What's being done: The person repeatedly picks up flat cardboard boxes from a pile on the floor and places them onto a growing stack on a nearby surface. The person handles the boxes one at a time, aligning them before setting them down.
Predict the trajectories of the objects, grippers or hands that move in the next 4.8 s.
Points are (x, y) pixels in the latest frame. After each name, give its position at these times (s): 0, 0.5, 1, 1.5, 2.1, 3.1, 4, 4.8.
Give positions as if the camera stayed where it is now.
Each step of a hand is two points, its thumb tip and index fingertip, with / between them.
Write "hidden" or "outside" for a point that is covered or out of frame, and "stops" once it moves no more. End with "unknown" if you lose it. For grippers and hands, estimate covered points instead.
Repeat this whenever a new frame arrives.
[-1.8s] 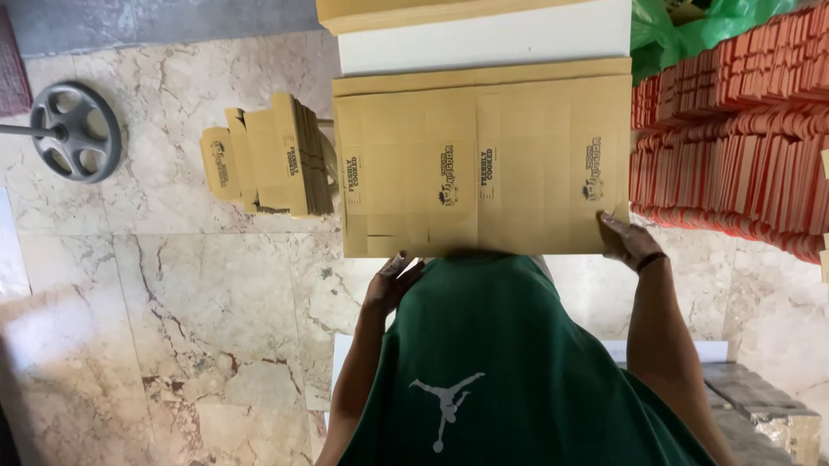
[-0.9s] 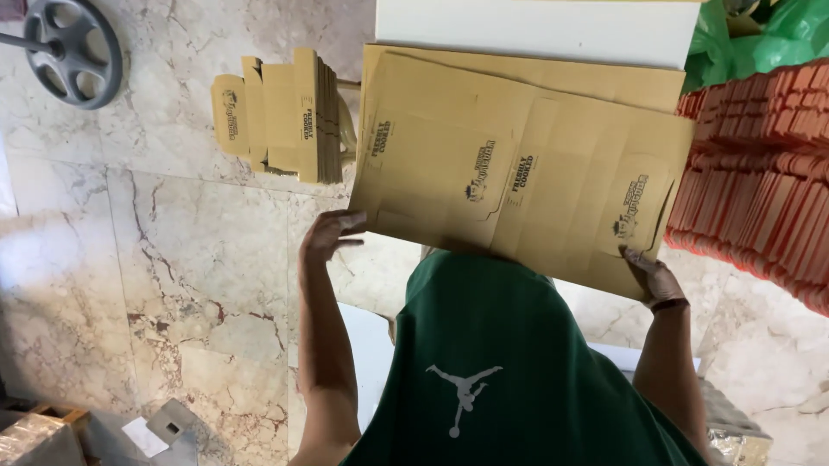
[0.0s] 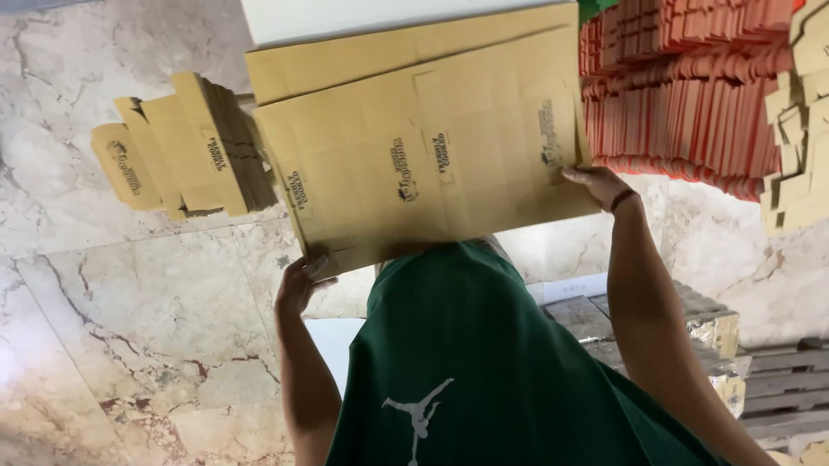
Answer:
die-cut brown cardboard sheet: (427, 153) (422, 152) (430, 143) (431, 137) (429, 144) (434, 167) (451, 173) (453, 164)
left hand: (328, 255)/(317, 251) (521, 157)/(507, 96) (527, 152)/(511, 91) (520, 156)/(540, 106) (508, 142)/(539, 107) (451, 174)/(501, 181) (458, 190)/(509, 187) (501, 193)/(534, 136)
right hand: (558, 171)/(568, 170) (555, 160)/(562, 168) (557, 161)/(580, 174) (556, 51)/(547, 76) (575, 105)/(575, 114) (437, 234)/(431, 227) (478, 232)/(472, 243) (500, 202)/(500, 228)

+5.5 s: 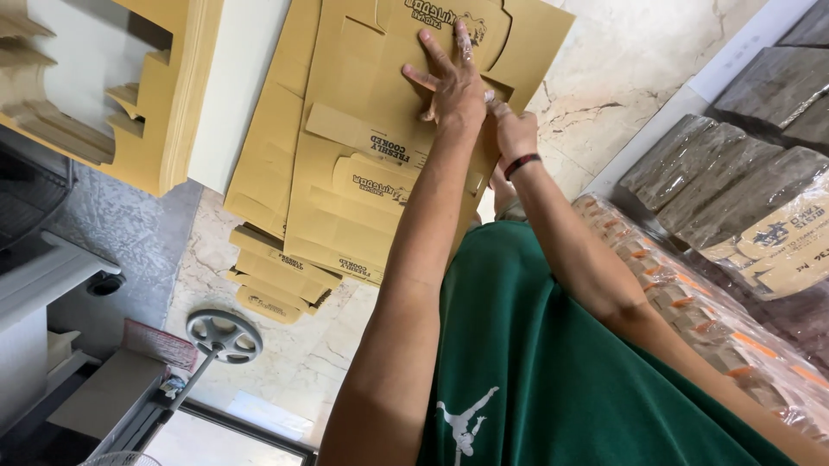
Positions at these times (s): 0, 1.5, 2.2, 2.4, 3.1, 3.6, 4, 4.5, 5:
die-cut brown cardboard sheet: (402, 129) (395, 189) (387, 212) (385, 219) (397, 194) (395, 191) (381, 183) (378, 176) (371, 176)
left hand: (453, 97)/(456, 23) (299, 228)/(288, 217) (387, 266)/(416, 231) (391, 267)/(422, 232) (410, 248)/(419, 202) (403, 227)/(419, 176) (402, 228)/(408, 174) (404, 212)/(402, 166) (404, 223)/(401, 168)
right hand: (491, 98)/(496, 114) (423, 283)/(432, 279) (438, 287)/(443, 291) (432, 303)/(446, 312) (446, 262)/(443, 268) (455, 233)/(437, 251) (444, 228)/(432, 233) (440, 222)/(423, 243) (444, 230)/(426, 238)

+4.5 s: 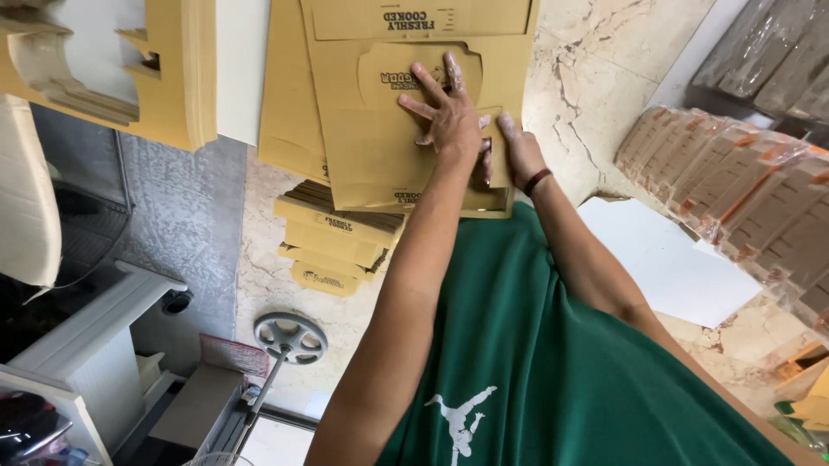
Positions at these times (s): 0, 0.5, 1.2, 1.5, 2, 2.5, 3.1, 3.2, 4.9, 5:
die-cut brown cardboard sheet: (417, 71) (410, 71) (431, 41) (431, 34) (455, 50) (523, 66) (599, 22) (612, 1) (412, 21) (412, 21)
left hand: (454, 117)/(443, 53) (456, 128)/(442, 53) (432, 118)/(430, 83) (359, 137)/(324, 125) (397, 163)/(396, 154) (429, 97)/(453, 96) (505, 77)/(494, 79) (518, 79)/(499, 73) (564, 88)/(571, 66) (587, 66)/(581, 47)
right hand: (501, 110)/(484, 144) (508, 116)/(486, 136) (529, 99)/(534, 103) (475, 175)/(484, 182) (547, 179)/(550, 166) (697, 143)/(707, 126) outside outside outside outside

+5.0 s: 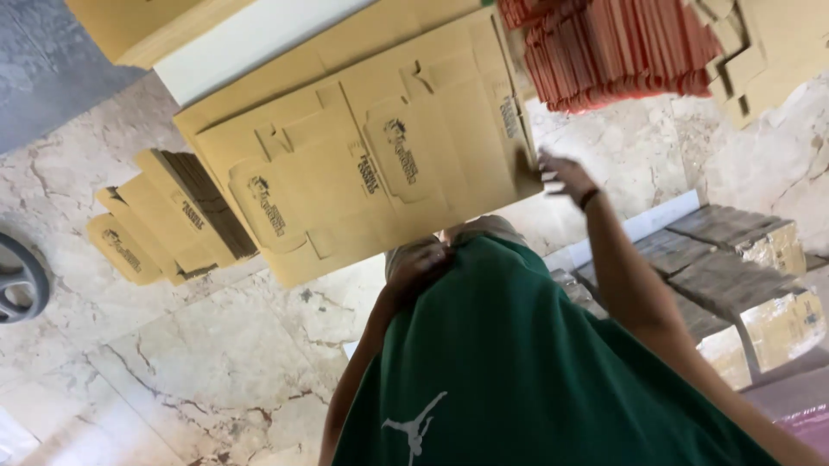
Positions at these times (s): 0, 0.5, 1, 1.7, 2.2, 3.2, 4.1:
die-cut brown cardboard sheet: (369, 149) (370, 129) (375, 126) (375, 126) (370, 127) (376, 132) (378, 138)
left hand: (442, 256)/(446, 242) (495, 138)/(497, 104) (543, 88)/(513, 69) (540, 93)/(514, 70) (497, 132)/(507, 98) (507, 132)/(509, 89) (445, 156)/(493, 116)
right hand: (543, 149)/(546, 151) (531, 131)/(538, 127) (537, 124)/(539, 124) (540, 121)/(540, 130) (532, 140)/(536, 145) (536, 150)/(536, 174) (480, 168)/(467, 177)

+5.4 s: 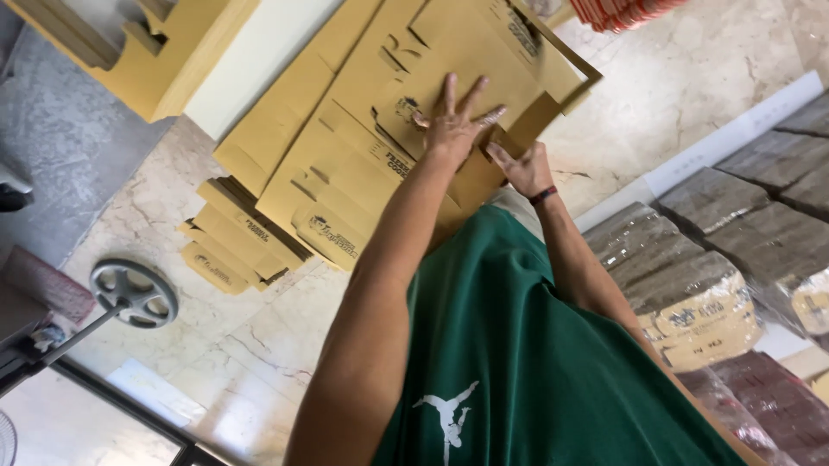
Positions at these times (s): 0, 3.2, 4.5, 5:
die-cut brown cardboard sheet: (414, 136) (425, 138) (425, 138) (404, 150)
flat brown box blank: hidden (275, 255) (238, 238) (238, 238)
left hand: (433, 125)/(503, 105) (270, 322)/(250, 303) (204, 296)/(179, 306) (379, 276)/(371, 266)
right hand: (487, 146)/(511, 162) (352, 280)/(342, 291) (246, 269)/(257, 259) (491, 187)/(489, 191)

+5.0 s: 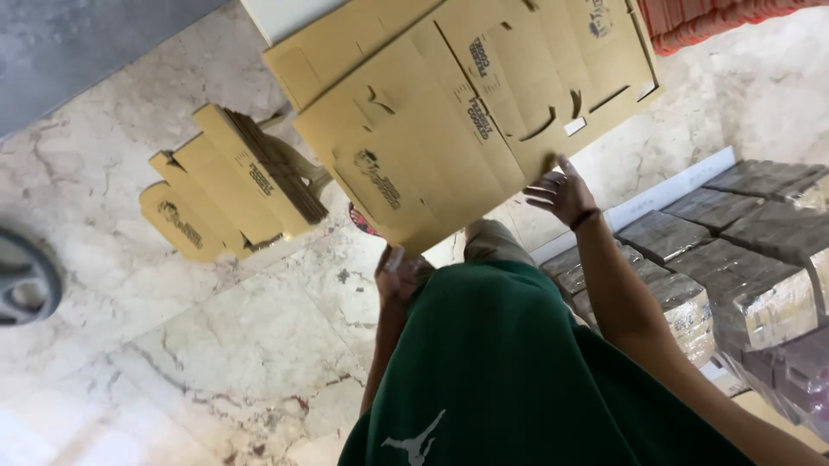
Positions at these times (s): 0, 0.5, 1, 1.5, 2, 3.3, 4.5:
die-cut brown cardboard sheet: (477, 104) (499, 103) (513, 99) (491, 105) (480, 116) (483, 129) (465, 146)
left hand: (405, 251)/(395, 241) (393, 250)/(373, 243) (402, 239)/(370, 229) (394, 248)/(363, 233) (468, 177)/(425, 168) (482, 166)/(458, 119) (433, 187)/(464, 148)
right hand: (559, 157)/(540, 170) (544, 155)/(532, 147) (538, 156)/(530, 159) (542, 155)/(534, 154) (524, 174)/(520, 165) (507, 181)/(500, 192) (453, 219)/(450, 218)

